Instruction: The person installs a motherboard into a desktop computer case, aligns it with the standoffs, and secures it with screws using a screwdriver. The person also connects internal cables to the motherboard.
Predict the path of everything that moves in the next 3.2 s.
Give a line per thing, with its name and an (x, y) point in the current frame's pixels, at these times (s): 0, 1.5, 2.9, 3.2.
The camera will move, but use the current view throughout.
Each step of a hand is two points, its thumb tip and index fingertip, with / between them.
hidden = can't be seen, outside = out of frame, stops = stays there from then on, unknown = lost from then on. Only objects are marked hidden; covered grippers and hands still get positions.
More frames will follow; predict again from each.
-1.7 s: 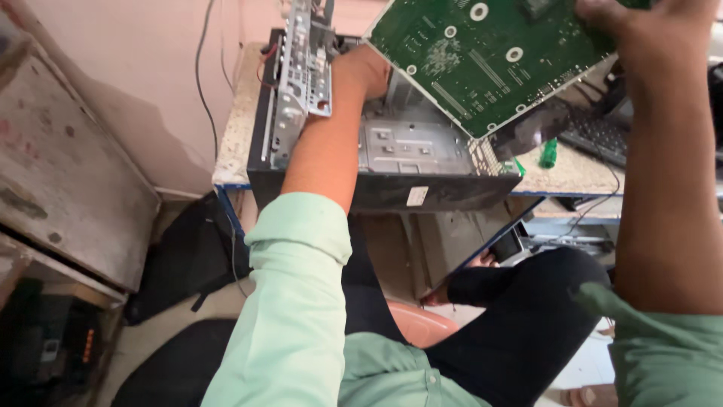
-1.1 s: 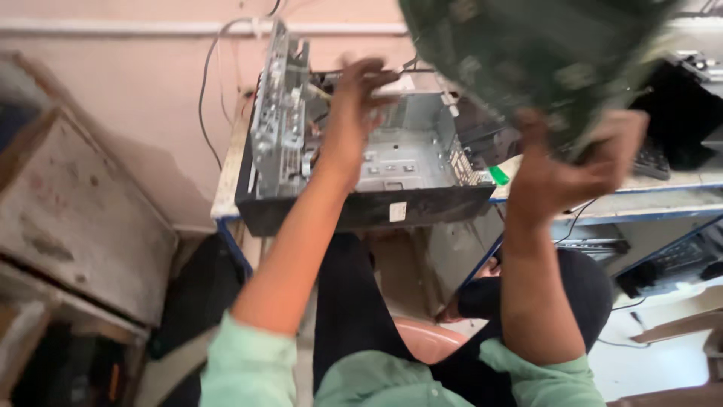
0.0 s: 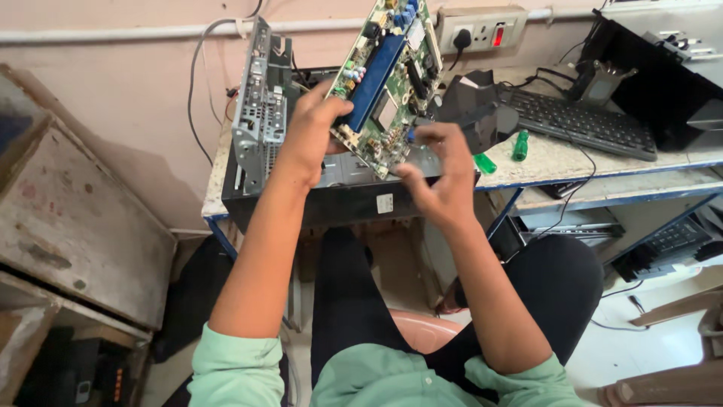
green motherboard: (386, 85) (353, 110) (364, 110) (370, 112)
left hand: (339, 105)/(354, 87) (323, 137)/(320, 114) (324, 147)/(319, 107) (320, 130)/(318, 109)
right hand: (396, 165)/(422, 132) (433, 145)/(446, 129) (511, 184)/(534, 168) (472, 186)/(482, 170)

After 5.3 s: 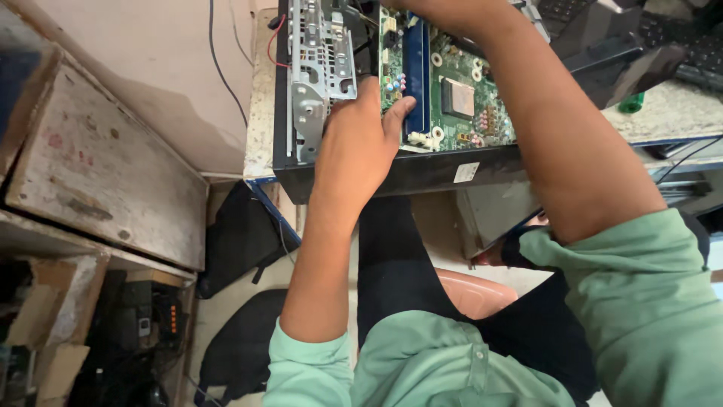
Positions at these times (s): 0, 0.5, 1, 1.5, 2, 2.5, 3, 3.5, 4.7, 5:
green motherboard: (452, 85) (451, 84) (463, 75) (434, 90) (426, 96) (432, 98) stops
left hand: (406, 106)/(375, 107) (402, 76)/(352, 59) (409, 77)/(368, 39) (362, 176)/(373, 149) (240, 89)/(247, 87) (264, 106)/(271, 110) (265, 104)/(275, 110) (265, 104)/(277, 112) (264, 104)/(271, 108) (258, 111)/(263, 110)
right hand: (401, 29)/(413, 20) (381, 24)/(395, 10) outside (349, 62)/outside (362, 51)/(372, 17) (408, 0)/(411, 7) (366, 39)/(380, 32) (357, 3)/(381, 14) (654, 376)/(544, 359) (568, 237)/(488, 245)

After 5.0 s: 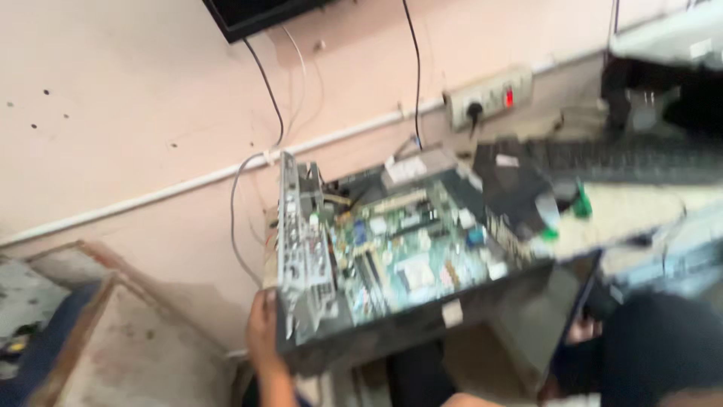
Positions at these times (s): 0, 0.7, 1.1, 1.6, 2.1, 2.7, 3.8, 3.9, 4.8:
black SATA cable with blue connector: (384, 167) (384, 167) (384, 167) (384, 167) (384, 167) (389, 155) (404, 145) stops
left hand: (269, 291)/(275, 288) (254, 251)/(266, 222) (299, 214)/(306, 228) (292, 204)/(305, 219) (291, 210)/(303, 224) (285, 188)/(296, 219) (404, 271)/(347, 250) (398, 270)/(344, 247) (373, 276)/(345, 258)
right hand: (491, 385)/(436, 405) (420, 226)/(398, 215) (421, 202)/(440, 183) (417, 209)/(443, 213) (445, 180)/(464, 190) (428, 140)/(417, 140) (422, 196)/(406, 185) (421, 194)/(411, 186) (420, 188)/(403, 169)

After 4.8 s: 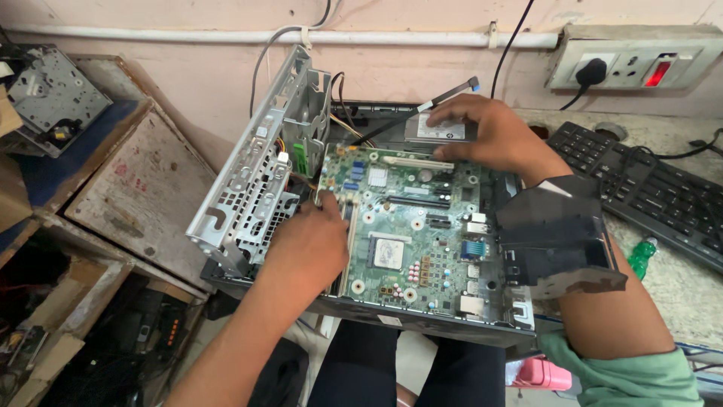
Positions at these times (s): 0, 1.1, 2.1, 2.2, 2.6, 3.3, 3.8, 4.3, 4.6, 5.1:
green motherboard: (401, 230) (402, 227) (415, 237) (418, 240) (419, 239) (407, 231) (417, 230) (404, 230) stops
black plastic air shroud: (559, 237) (559, 237) (559, 237) (559, 237) (559, 237) (559, 237) (559, 237) (545, 229) (560, 232) (581, 250)
left hand: (337, 232)/(318, 200) (343, 214)/(322, 172) (358, 226)/(347, 193) (360, 229)/(348, 193) (357, 229)/(331, 183) (366, 252)/(334, 222) (366, 253)/(338, 219) (365, 252)/(335, 226) stops
right hand: (440, 159)/(433, 126) (437, 167)/(429, 160) (444, 178)/(440, 172) (445, 181)/(440, 172) (442, 180)/(441, 172) (470, 116)/(469, 105) (338, 155)/(361, 146) (569, 243)/(535, 155) (646, 171)/(640, 100) (537, 211)/(563, 158)

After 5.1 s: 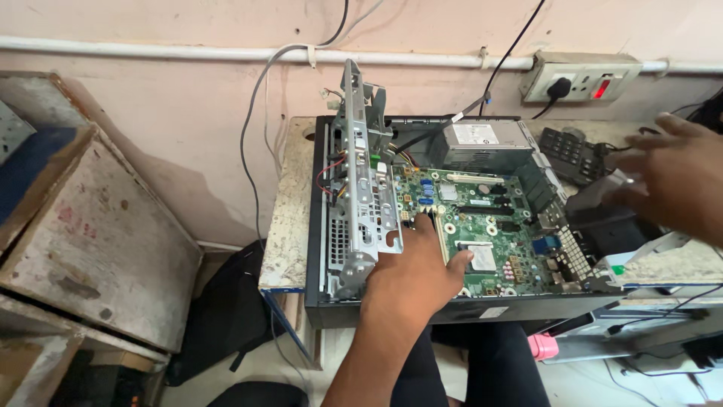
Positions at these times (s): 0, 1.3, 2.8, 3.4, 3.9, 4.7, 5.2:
green motherboard: (474, 233) (463, 233) (465, 241) (464, 245) (463, 246) (473, 245) (471, 246)
black SATA cable with blue connector: (443, 124) (433, 101) (451, 111) stops
multicolored power supply wires: (404, 156) (388, 137) (378, 140) (374, 136) (375, 136) (374, 136) (381, 137)
left hand: (468, 256)/(419, 235) (467, 262)/(416, 237) (458, 262)/(416, 246) (457, 265)/(415, 248) (456, 264)/(416, 248) (459, 267)/(417, 243) (456, 260)/(416, 244)
right hand: (592, 197)/(601, 152) (407, 155)/(409, 148) (380, 217)/(375, 193) (377, 208)/(368, 189) (378, 220)/(377, 193) (382, 216)/(382, 194) (387, 206)/(382, 189)

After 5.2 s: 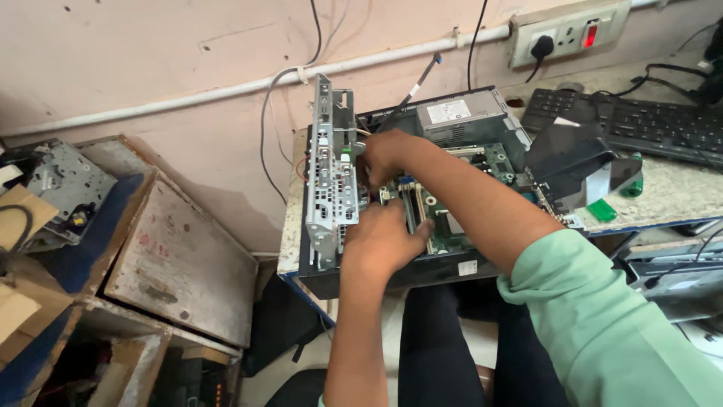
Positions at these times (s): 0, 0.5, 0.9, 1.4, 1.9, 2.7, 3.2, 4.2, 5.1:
green motherboard: (446, 213) (460, 184) (447, 202) (442, 208) (437, 201) (446, 203) (445, 210) stops
black SATA cable with blue connector: (407, 99) (407, 99) (407, 99) (407, 99) (427, 104) (393, 133) (404, 105) stops
left hand: (429, 227)/(397, 219) (429, 231)/(402, 225) (430, 232)/(396, 217) (428, 231)/(394, 230) (432, 234)/(395, 236) (412, 207)/(396, 212) (439, 255)/(417, 262) (438, 254)/(417, 267) (427, 262)/(421, 250)
right hand: (379, 192)/(375, 177) (371, 185)/(373, 167) (379, 165)/(373, 148) (372, 168)/(363, 146) (374, 181)/(358, 160) (402, 153)/(399, 142) (396, 154)/(399, 156) (382, 146)/(382, 143) (403, 158)/(403, 156)

